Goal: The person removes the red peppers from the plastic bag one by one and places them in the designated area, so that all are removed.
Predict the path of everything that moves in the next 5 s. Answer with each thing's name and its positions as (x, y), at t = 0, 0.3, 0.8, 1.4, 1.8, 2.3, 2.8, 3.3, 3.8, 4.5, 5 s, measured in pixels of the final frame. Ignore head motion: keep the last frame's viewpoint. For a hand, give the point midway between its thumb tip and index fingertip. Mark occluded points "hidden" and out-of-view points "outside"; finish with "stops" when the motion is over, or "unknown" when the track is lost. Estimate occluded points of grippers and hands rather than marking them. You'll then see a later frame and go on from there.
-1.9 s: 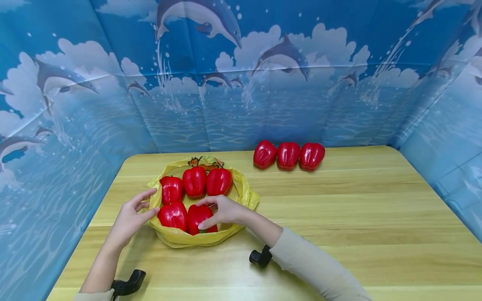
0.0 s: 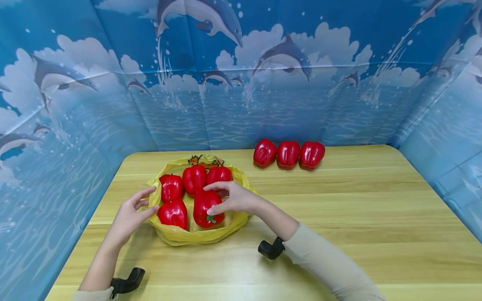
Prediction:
red bell pepper: (208, 208) (215, 204) (229, 199) (243, 195) (251, 191) (259, 188) (272, 187) (276, 187) (275, 184) (273, 177) (272, 175)
right hand: (213, 200) (220, 196) (235, 191) (249, 188) (257, 184) (266, 182) (279, 181) (285, 181) (283, 177) (281, 169) (284, 163)

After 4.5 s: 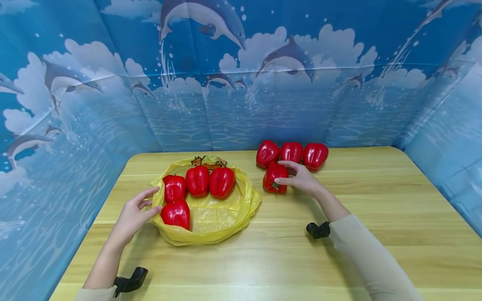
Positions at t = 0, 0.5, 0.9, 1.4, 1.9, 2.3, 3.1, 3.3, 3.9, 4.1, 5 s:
left hand: (168, 197) (167, 193) (167, 191) stops
right hand: (284, 171) (287, 164) (283, 156) (263, 154) (238, 159) (231, 163) (229, 168) stops

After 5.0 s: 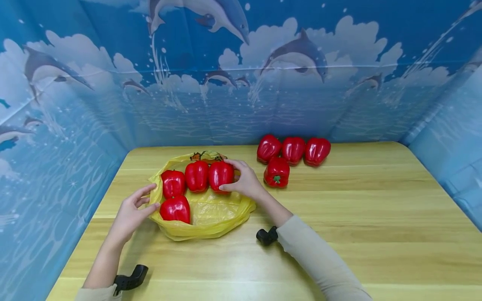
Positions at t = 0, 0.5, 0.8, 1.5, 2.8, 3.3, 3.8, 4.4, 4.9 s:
red bell pepper: (221, 177) (220, 175) (222, 175) (231, 173) (256, 171) (281, 172) (300, 180) (308, 189) (307, 192)
right hand: (229, 172) (229, 172) (231, 172) (241, 169) (268, 166) (294, 168) (311, 175) (320, 181) (320, 185)

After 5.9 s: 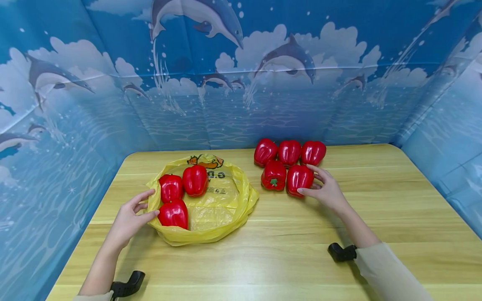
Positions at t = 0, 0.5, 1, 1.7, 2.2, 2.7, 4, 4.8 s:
right hand: (310, 176) (309, 173) (310, 171) (313, 168) (305, 160) (263, 174) (198, 202) (182, 211)

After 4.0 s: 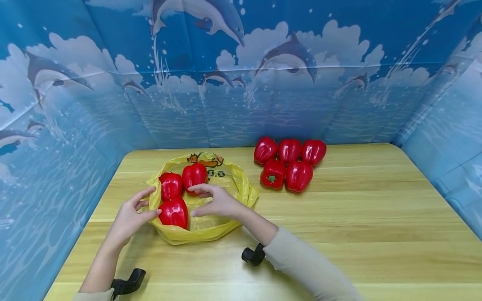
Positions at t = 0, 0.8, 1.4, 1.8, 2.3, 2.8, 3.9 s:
red bell pepper: (173, 213) (174, 214) (173, 214) (174, 214) (175, 213) (179, 211) (204, 200)
right hand: (197, 201) (182, 210) (180, 210) (181, 210) (183, 208) (187, 205) (214, 190)

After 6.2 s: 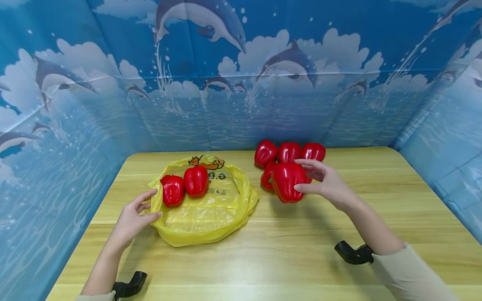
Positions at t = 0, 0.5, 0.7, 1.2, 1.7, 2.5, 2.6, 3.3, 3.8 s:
red bell pepper: (289, 182) (308, 182) (316, 183) (328, 190) (330, 196) (332, 193) (331, 191) (328, 185) (327, 182)
right hand: (303, 174) (321, 174) (329, 175) (343, 183) (345, 188) (346, 185) (345, 183) (342, 177) (340, 174)

